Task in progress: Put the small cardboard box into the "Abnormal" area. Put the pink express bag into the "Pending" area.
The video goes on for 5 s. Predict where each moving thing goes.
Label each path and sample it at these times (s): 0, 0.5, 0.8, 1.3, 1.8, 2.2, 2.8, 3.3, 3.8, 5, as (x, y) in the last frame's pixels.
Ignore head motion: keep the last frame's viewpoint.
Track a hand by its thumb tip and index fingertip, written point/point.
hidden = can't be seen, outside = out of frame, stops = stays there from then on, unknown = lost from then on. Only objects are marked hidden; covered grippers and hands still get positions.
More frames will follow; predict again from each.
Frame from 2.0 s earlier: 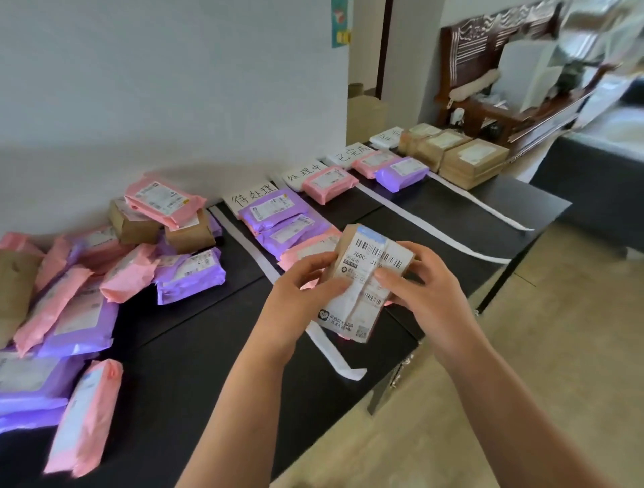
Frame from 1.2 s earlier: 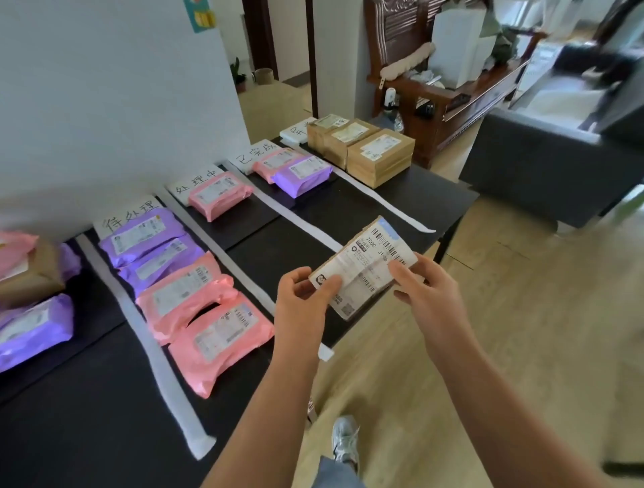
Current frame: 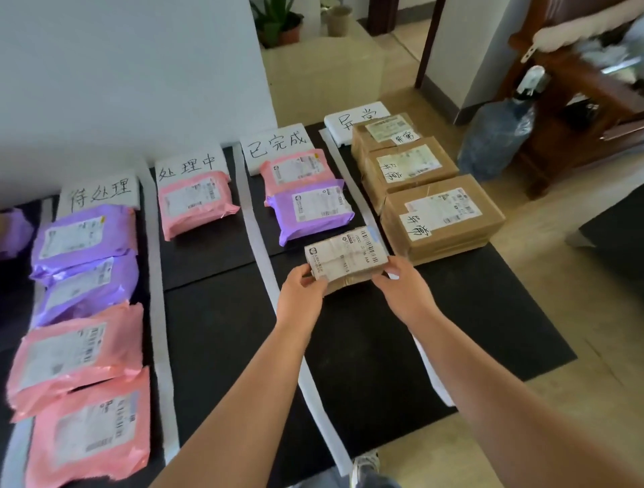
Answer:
small cardboard box with white label: (346, 259) (342, 239) stops
left hand: (325, 276)/(316, 262) (323, 251)/(323, 240) (326, 256)/(301, 245) (286, 295)/(255, 273) (108, 434)/(80, 406) outside outside outside outside outside
right hand: (374, 269)/(384, 253) (360, 245)/(368, 227) (363, 257)/(381, 230) (333, 277)/(329, 247) (179, 383)/(174, 353) outside outside outside outside outside

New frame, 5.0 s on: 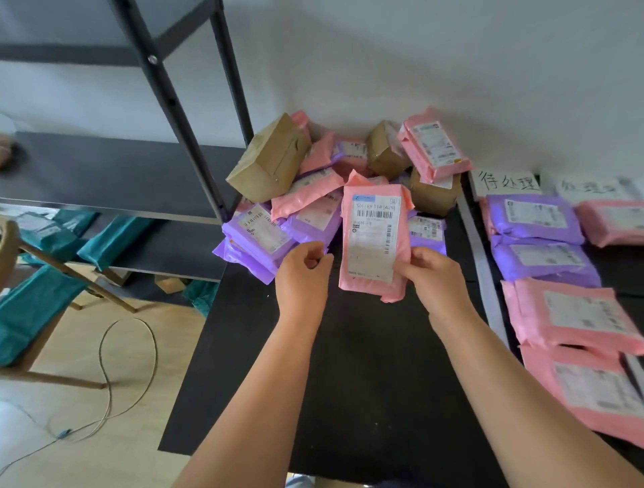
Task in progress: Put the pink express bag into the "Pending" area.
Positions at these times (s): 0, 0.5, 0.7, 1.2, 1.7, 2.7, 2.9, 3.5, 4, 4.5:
pink express bag with blue-logo label: (375, 238) (404, 205) (408, 203) (446, 221) (451, 214) (444, 219) (442, 214) (468, 223) (520, 205) (508, 194)
left hand: (324, 252)/(321, 241) (377, 212)/(375, 209) (383, 210)/(379, 206) (415, 219)/(409, 228) (431, 212)/(408, 223) (418, 218)/(414, 221) (411, 222)/(406, 223) (426, 234)/(428, 229) (429, 222)/(405, 232) (433, 228)/(410, 241)
right hand: (397, 261)/(394, 255) (439, 242)/(434, 231) (445, 240)/(442, 229) (550, 167)/(503, 197) (546, 171)/(510, 196) (516, 218)/(509, 218) (513, 223)/(507, 221) (547, 210)/(531, 219) (622, 219)/(604, 229) (606, 215)/(589, 213)

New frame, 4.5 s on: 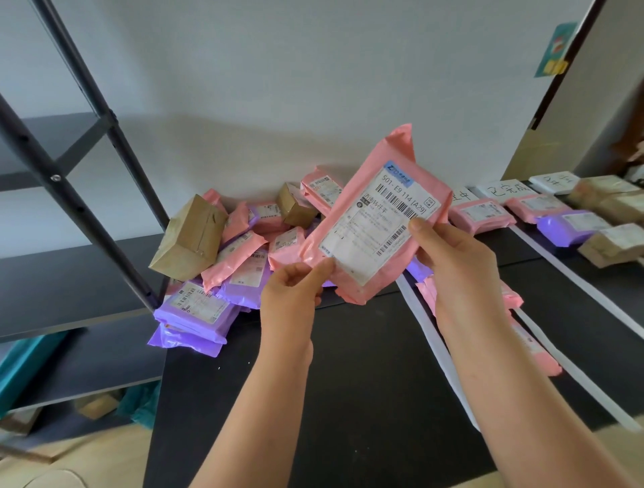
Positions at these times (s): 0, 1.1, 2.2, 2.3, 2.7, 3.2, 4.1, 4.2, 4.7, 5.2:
pink express bag with blue-logo label: (376, 219) (396, 201) (358, 264) (361, 269) (417, 284) (471, 295) (433, 258) (432, 261) (433, 261) (442, 253)
left hand: (328, 256)/(318, 271) (337, 206)/(335, 199) (325, 238)/(326, 229) (330, 241)/(334, 235) (376, 268)/(374, 248) (455, 309)/(443, 300) (424, 251)/(418, 250) (422, 254)/(417, 253) (428, 255)/(424, 253) (435, 258)/(422, 250)
right hand: (415, 219)/(408, 220) (455, 178)/(434, 182) (401, 237)/(399, 219) (406, 249)/(408, 236) (483, 274)/(483, 269) (544, 278)/(544, 276) (474, 243)/(471, 239) (471, 244)/(468, 241) (472, 244)/(472, 239) (481, 244)/(478, 235)

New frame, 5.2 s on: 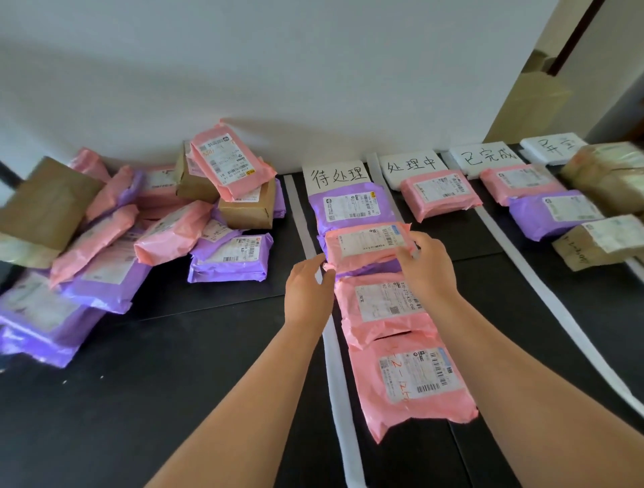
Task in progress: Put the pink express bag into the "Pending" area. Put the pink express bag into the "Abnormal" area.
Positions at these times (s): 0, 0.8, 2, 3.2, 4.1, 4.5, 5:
pink express bag with orange handwriting: (230, 161) (230, 161) (223, 163) (121, 220) (59, 108) outside outside
left hand: (329, 265)/(320, 250) (155, 262)/(161, 241) (212, 179)/(217, 191) outside/(24, 154) outside outside unknown
right hand: (399, 245)/(401, 231) (237, 237)/(247, 218) (231, 176)/(241, 168) (74, 174)/(80, 171) (38, 106)/(45, 119) outside unknown

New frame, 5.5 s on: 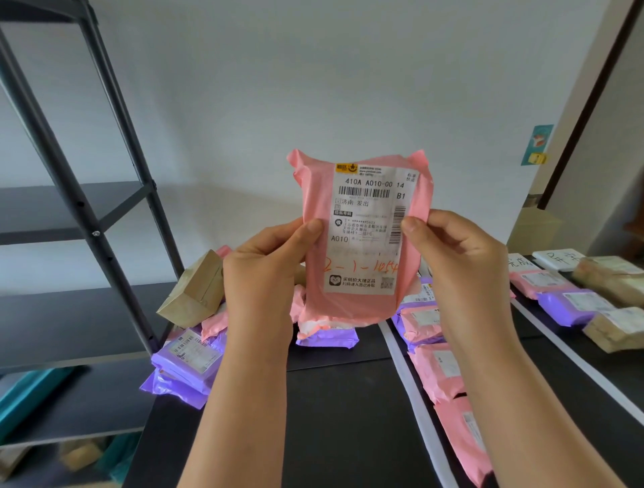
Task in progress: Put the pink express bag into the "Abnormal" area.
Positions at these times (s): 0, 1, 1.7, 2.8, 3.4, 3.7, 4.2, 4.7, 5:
pink express bag with orange handwriting: (362, 237) (374, 244) (302, 215) (322, 233) (339, 242) (344, 248) (367, 252) (475, 336) outside
left hand: (319, 227)/(318, 223) (334, 237)/(333, 239) (294, 230)/(299, 237) (300, 242)/(303, 245) (312, 254)/(315, 249) (315, 260)/(321, 254) (333, 261)/(339, 265) (426, 320)/(428, 325) (564, 364)/(571, 371)
right hand: (410, 221)/(400, 222) (418, 235)/(407, 240) (370, 252)/(375, 274) (367, 270)/(363, 285) (367, 273)/(365, 290) (368, 271)/(364, 289) (435, 253)/(433, 236) (519, 347)/(513, 345) outside

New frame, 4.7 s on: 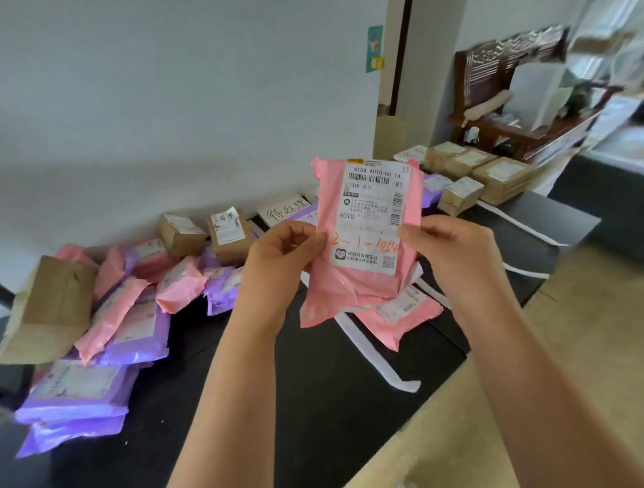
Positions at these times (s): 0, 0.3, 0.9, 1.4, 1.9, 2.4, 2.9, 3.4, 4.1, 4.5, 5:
pink express bag with orange handwriting: (363, 233) (482, 234) outside (635, 190) (590, 156) (549, 145) (500, 140) (489, 146) (506, 143) (506, 143) hidden
left hand: (320, 237)/(323, 241) (433, 231)/(439, 235) (634, 224)/(642, 226) (605, 177)/(605, 177) (563, 149)/(543, 140) (545, 148)/(534, 150) (495, 146)/(493, 148) (489, 150)/(470, 156) (531, 149)/(512, 151) (538, 167)/(513, 174) (529, 295)/(494, 302)
right hand: (400, 229)/(395, 229) (520, 239)/(512, 236) outside outside (625, 148)/(622, 147) (569, 140)/(564, 140) (514, 143)/(511, 138) (506, 144)/(503, 137) (534, 146)/(525, 146) (541, 160)/(523, 156) (519, 262)/(496, 253)

